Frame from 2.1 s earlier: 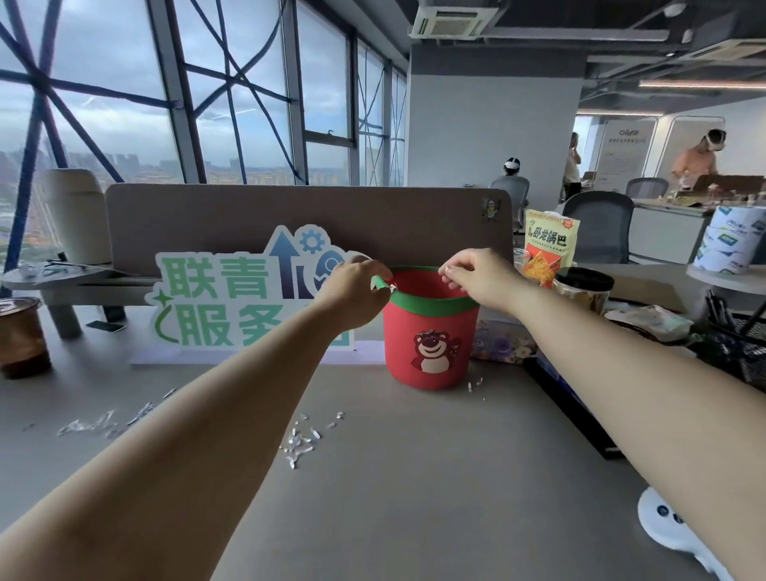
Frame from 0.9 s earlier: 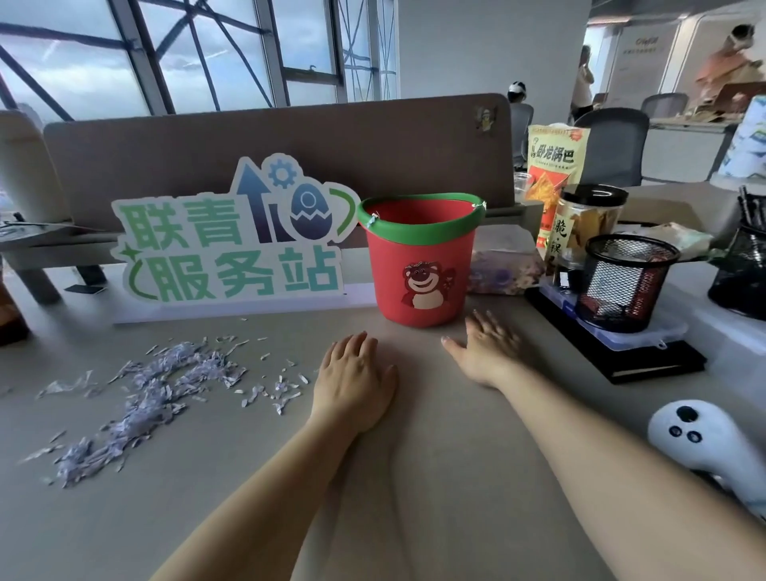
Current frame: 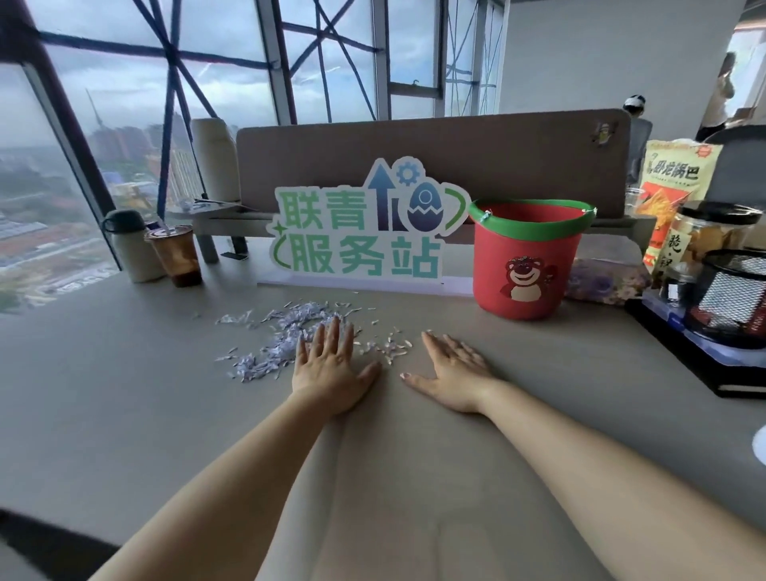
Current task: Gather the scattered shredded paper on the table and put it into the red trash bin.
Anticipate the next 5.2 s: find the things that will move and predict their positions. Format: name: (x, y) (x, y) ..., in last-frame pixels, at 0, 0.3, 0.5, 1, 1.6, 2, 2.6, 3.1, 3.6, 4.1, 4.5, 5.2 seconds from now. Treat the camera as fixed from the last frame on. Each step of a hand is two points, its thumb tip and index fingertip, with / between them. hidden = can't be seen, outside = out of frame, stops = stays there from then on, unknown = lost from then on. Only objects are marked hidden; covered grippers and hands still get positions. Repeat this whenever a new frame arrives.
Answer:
shredded white paper: (293, 335) (304, 329) (299, 329) (307, 325) (318, 331) (330, 344) (404, 334) (484, 284) (513, 213) (524, 199) (530, 208) (310, 314)
left hand: (378, 357)/(349, 318) (315, 366)/(276, 324) (295, 363)/(256, 329) (312, 337)/(292, 309) (314, 336)/(309, 329) (318, 350)/(316, 345) (394, 338)/(386, 335) (471, 288)/(458, 291) (505, 208)/(484, 219) (524, 192)/(513, 196) (530, 198)/(524, 195) (483, 216)/(482, 214)
right hand: (403, 376)/(424, 329) (354, 369)/(385, 309) (333, 358)/(359, 303) (316, 331)/(326, 297) (328, 332)/(331, 330) (342, 341)/(345, 343) (420, 334)/(424, 338) (508, 283)/(512, 292) (541, 209)/(544, 216) (539, 188)/(544, 193) (536, 196)/(533, 199) (587, 188)/(576, 196)

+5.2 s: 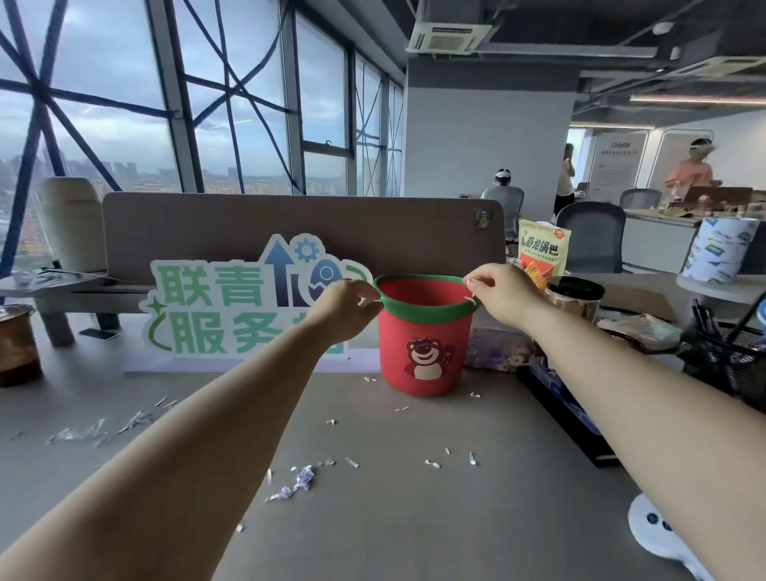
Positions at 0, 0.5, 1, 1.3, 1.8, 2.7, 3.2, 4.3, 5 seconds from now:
shredded white paper: (299, 480) (299, 480) (299, 480) (299, 480) (299, 480) (185, 419) (187, 415) (181, 414) (170, 413)
left hand: (380, 301)/(380, 297) (385, 451)/(364, 406) (392, 416)/(358, 380) (399, 406)/(375, 374) (389, 431)/(379, 401) (279, 467)/(254, 423) (277, 429)/(265, 404) (158, 434)/(109, 402) (164, 422)/(154, 391)
right hand: (471, 277)/(462, 282) (445, 443)/(467, 404) (428, 431)/(476, 385) (422, 430)/(447, 389) (396, 451)/(409, 407) (328, 421)/(358, 379) (321, 415)/(341, 382) (185, 449)/(227, 383) (169, 424)/(184, 395)

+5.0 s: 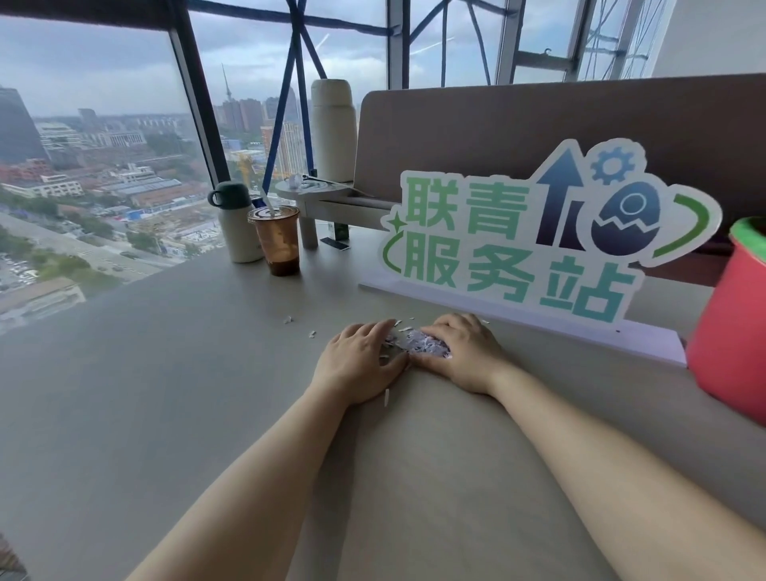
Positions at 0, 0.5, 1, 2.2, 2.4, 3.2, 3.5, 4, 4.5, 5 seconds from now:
shredded white paper: (415, 343) (418, 346) (418, 347) outside outside outside outside (763, 361) (615, 483) (615, 483)
left hand: (407, 349)/(396, 313) (419, 353)/(411, 324) (418, 353)/(408, 346) outside/(743, 305) outside outside outside outside outside/(747, 233) (433, 433)/(427, 399)
right hand: (411, 353)/(420, 324) (422, 348)/(423, 340) (434, 346)/(434, 346) outside outside outside outside outside outside (597, 451)/(576, 446)

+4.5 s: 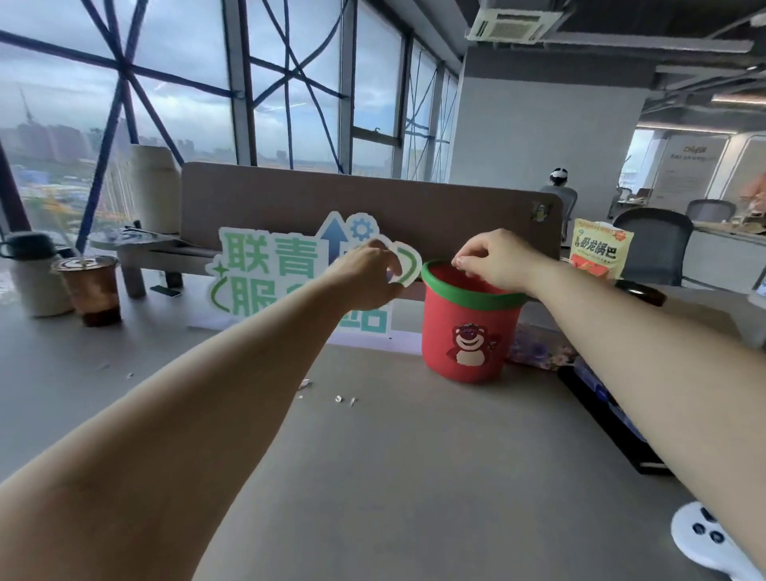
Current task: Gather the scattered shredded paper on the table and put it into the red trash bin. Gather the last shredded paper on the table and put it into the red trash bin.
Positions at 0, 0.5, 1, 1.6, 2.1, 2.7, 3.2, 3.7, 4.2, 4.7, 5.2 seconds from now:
shredded white paper: (340, 399) (340, 399) (340, 399) (208, 387) (203, 378) (188, 376) (204, 380) (186, 409) (194, 411) (195, 400) (190, 409)
left hand: (404, 282)/(401, 270) (228, 424)/(227, 402) (208, 442)/(162, 399) (218, 393)/(176, 353) (203, 364)/(168, 336) (169, 355)/(137, 347) (199, 378)/(197, 360) (214, 409)/(213, 389) (222, 415)/(209, 382) (221, 400)/(218, 382) (215, 406)/(213, 392)
right hand: (455, 259)/(451, 266) (337, 407)/(330, 410) (288, 434)/(334, 376) (246, 386)/(294, 337) (241, 381)/(257, 343) (205, 364)/(223, 337) (219, 367)/(212, 364) (225, 405)/(215, 394) (234, 396)/(249, 361) (232, 383)/(227, 370) (228, 410)/(226, 392)

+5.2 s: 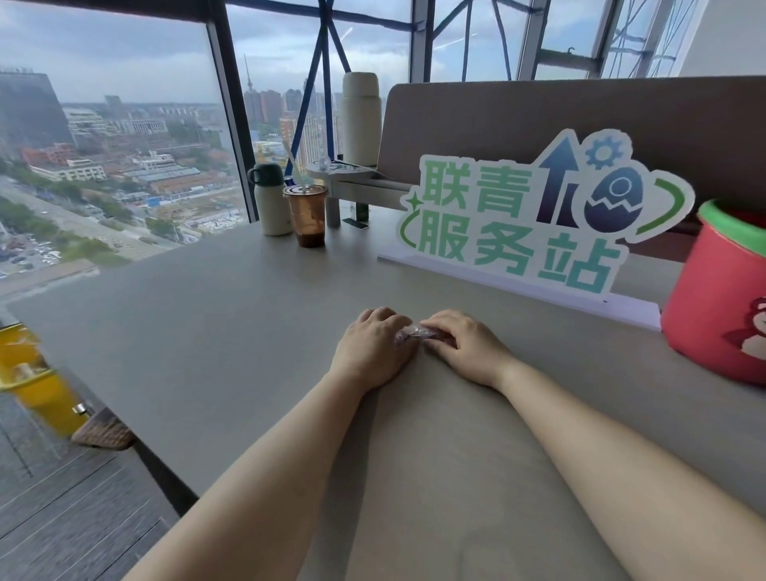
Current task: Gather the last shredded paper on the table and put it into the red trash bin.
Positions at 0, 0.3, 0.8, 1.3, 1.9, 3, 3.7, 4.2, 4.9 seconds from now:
shredded white paper: (418, 333) (420, 333) (418, 337) (443, 333) (599, 275) outside (632, 315) (500, 368) (500, 368)
left hand: (416, 335)/(412, 321) (417, 335)/(416, 326) (419, 335)/(420, 333) (427, 336)/(424, 337) (602, 269)/(590, 267) outside outside (730, 216)/(748, 219) (447, 401)/(436, 356)
right hand: (425, 342)/(422, 324) (422, 338)/(424, 323) (425, 335)/(425, 335) (458, 330)/(458, 332) (635, 275)/(633, 278) outside outside outside (546, 408)/(548, 375)

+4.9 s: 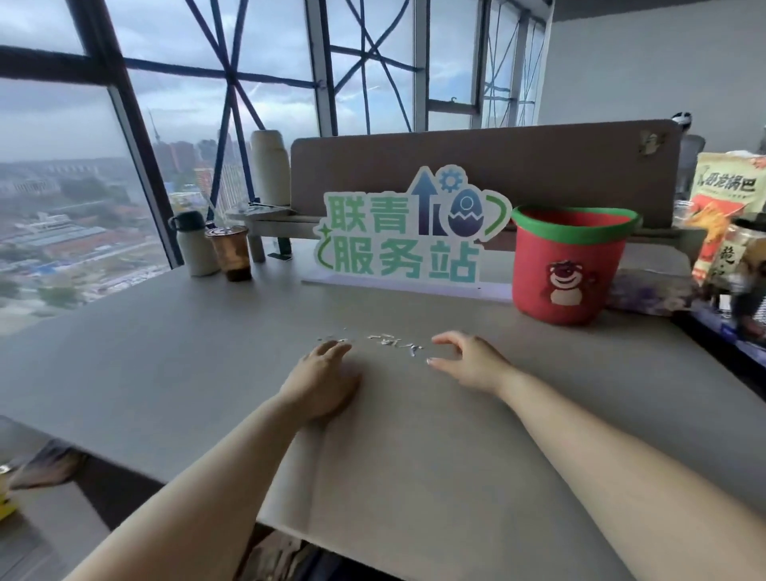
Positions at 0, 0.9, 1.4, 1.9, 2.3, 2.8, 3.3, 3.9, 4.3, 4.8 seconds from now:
shredded white paper: (390, 343) (357, 340) (367, 340) (373, 345) (372, 347) (366, 345) (370, 348) (411, 311) (496, 242) (578, 211)
left hand: (359, 374)/(349, 343) (352, 335)/(356, 333) (355, 335)/(349, 322) (351, 348)/(356, 345) (343, 358)/(328, 332) (354, 344)/(351, 341) (349, 345)/(351, 347) (377, 312)/(377, 313) (470, 241)/(470, 246) (561, 199)/(562, 201)
right hand: (428, 361)/(431, 341) (372, 339)/(373, 338) (367, 343)/(363, 336) (383, 341)/(377, 341) (390, 357)/(401, 335) (377, 346)/(380, 341) (377, 341)/(379, 344) (417, 308)/(418, 310) (505, 238)/(506, 239) (587, 202)/(587, 205)

